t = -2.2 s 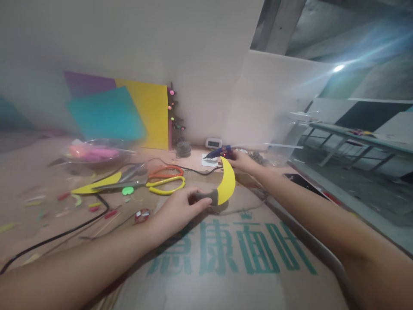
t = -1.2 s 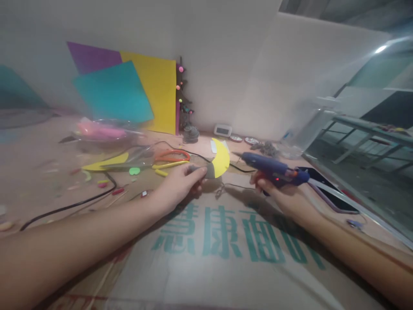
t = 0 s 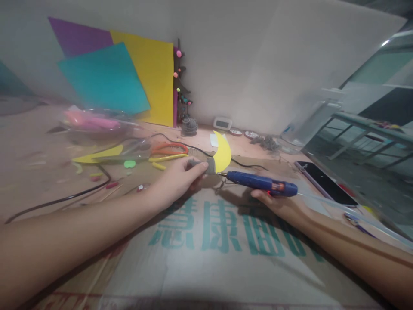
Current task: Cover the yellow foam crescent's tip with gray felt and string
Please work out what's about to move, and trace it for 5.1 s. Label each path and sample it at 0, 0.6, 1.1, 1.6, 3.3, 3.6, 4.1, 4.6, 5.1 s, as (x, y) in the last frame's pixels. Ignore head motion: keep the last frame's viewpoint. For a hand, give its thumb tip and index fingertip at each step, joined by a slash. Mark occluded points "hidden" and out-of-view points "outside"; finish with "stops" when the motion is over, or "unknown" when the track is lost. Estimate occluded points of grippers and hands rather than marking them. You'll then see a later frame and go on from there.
yellow foam crescent with gray tip: (221, 160) (222, 160) (222, 160) (223, 162) (227, 163) (227, 164) (230, 173) (235, 170) (232, 165)
blue hot glue gun: (262, 183) (262, 184) (262, 184) (264, 183) hidden (268, 179) (274, 174) (295, 118) (230, 129)
left hand: (209, 164)/(201, 176) (209, 164)/(203, 177) (210, 165)/(202, 177) (211, 167)/(202, 178) (213, 172)/(207, 179) (213, 173)/(208, 180) (215, 175)/(211, 182) (217, 177)/(212, 183) (217, 174)/(210, 180)

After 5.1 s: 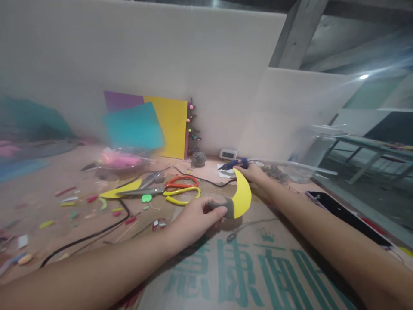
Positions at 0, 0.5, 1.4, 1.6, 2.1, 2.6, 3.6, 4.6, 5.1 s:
yellow foam crescent with gray tip: (241, 201) (233, 191) (223, 157) (230, 170) (233, 189) (244, 207) (249, 215) (261, 238) (277, 279)
blue hot glue gun: (236, 164) (244, 170) stops
gray string: (234, 234) (234, 234) (233, 205) (233, 209) (230, 211) (243, 220) (245, 225) (255, 215) (254, 233)
left hand: (228, 210)/(222, 215) (226, 201)/(220, 208) (209, 172)/(215, 180) (215, 181)/(219, 190) (224, 198)/(218, 206) (229, 217)/(222, 225) (234, 228)/(228, 235) (238, 244)/(231, 246) (247, 270)/(235, 271)
right hand: (234, 168)/(237, 173) (250, 182)/(248, 185) (241, 218)/(243, 223) (243, 214)/(237, 196) (242, 225)/(232, 224) (251, 225)/(246, 222) (253, 223)/(251, 220) (263, 197)/(259, 202) (251, 207)/(254, 211)

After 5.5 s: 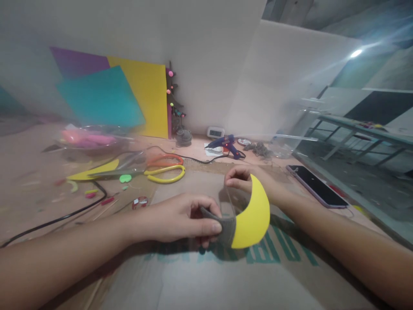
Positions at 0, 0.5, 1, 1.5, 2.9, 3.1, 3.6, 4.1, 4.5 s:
yellow foam crescent with gray tip: (250, 226) (221, 171) (223, 177) (220, 177) (219, 167) (217, 164) (214, 161) (219, 165) (215, 162)
gray string: (230, 199) (230, 178) hidden hidden (224, 187) (223, 184) (222, 183) (219, 190) (218, 190)
left hand: (225, 225)/(215, 226) (210, 183)/(202, 187) (209, 183)/(209, 178) (210, 186)/(208, 193) (210, 189)/(206, 193) (209, 186)/(204, 191) (207, 184)/(203, 188) (209, 189)/(204, 193) (207, 185)/(202, 189)
right hand: (225, 183)/(227, 186) (233, 172)/(228, 181) (223, 185)/(226, 193) (223, 186)/(225, 194) (226, 177)/(224, 194) (229, 172)/(222, 184) (227, 180)/(226, 178) (220, 188)/(223, 192) (221, 185)/(221, 189)

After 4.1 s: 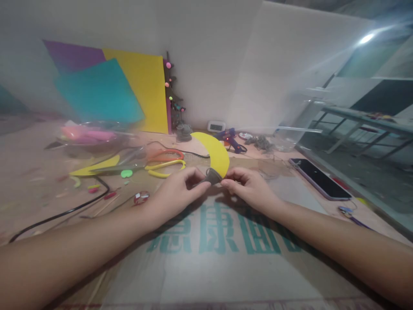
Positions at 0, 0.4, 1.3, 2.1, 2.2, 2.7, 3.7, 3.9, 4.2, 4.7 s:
yellow foam crescent with gray tip: (219, 159) (215, 156) (227, 168) (221, 215) (220, 214) (224, 197) (223, 186) (224, 183) (224, 186) (224, 187)
gray string: (219, 184) (218, 184) (217, 180) (215, 185) (218, 185) (223, 190) (225, 196) (231, 216) stops
left hand: (210, 183)/(205, 187) (207, 179)/(202, 183) (212, 184)/(215, 173) (210, 186)/(214, 174) (209, 185)/(214, 176) (207, 177)/(202, 188) (203, 173)/(202, 176) (203, 171)/(201, 175) (205, 174)/(203, 176) (205, 174)/(204, 177)
right hand: (221, 181)/(223, 186) (222, 179)/(222, 183) (222, 184)/(219, 183) (220, 186)/(213, 183) (223, 180)/(219, 184) (233, 201)/(233, 201) (246, 206)/(239, 209) (254, 196)/(252, 200) (248, 158)/(246, 151) (223, 145)/(228, 146)

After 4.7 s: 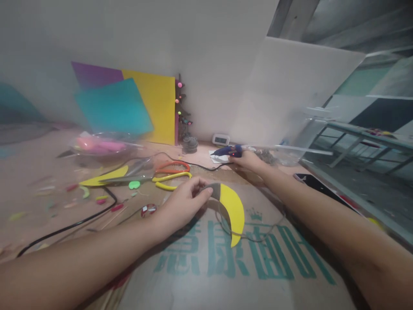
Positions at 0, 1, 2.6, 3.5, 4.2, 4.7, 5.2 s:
yellow foam crescent with gray tip: (232, 202) (225, 212) (223, 214) stops
blue hot glue gun: (230, 152) (265, 210) (255, 213) (258, 213) (260, 210) (261, 208) (262, 207)
right hand: (228, 158)/(233, 160) (249, 220)/(255, 215) (241, 222)/(251, 218) (242, 218)/(253, 215) (243, 219)/(253, 216) (245, 216)/(256, 212) (247, 214)/(257, 211)

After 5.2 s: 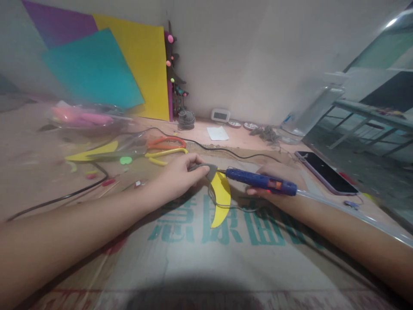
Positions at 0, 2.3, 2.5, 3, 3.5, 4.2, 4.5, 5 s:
yellow foam crescent with gray tip: (221, 189) (227, 182) (225, 179) (223, 170) (224, 178) (225, 180) stops
blue hot glue gun: (261, 181) (232, 128) (230, 127) (230, 127) (227, 144) (234, 119) (238, 116) (222, 115)
gray string: (230, 207) (230, 207) (230, 207) (232, 180) (236, 191) stops
left hand: (210, 169)/(206, 172) (207, 166)/(205, 169) (207, 164)/(203, 167) (203, 157)/(199, 160) (208, 164)/(203, 166) (210, 164)/(205, 166) stops
right hand: (244, 188)/(255, 186) (244, 132)/(246, 128) (245, 152)/(243, 148) (234, 179)/(229, 170) (248, 146)/(238, 137) (245, 130)/(238, 128) (244, 125)/(246, 135) (223, 122)/(221, 127)

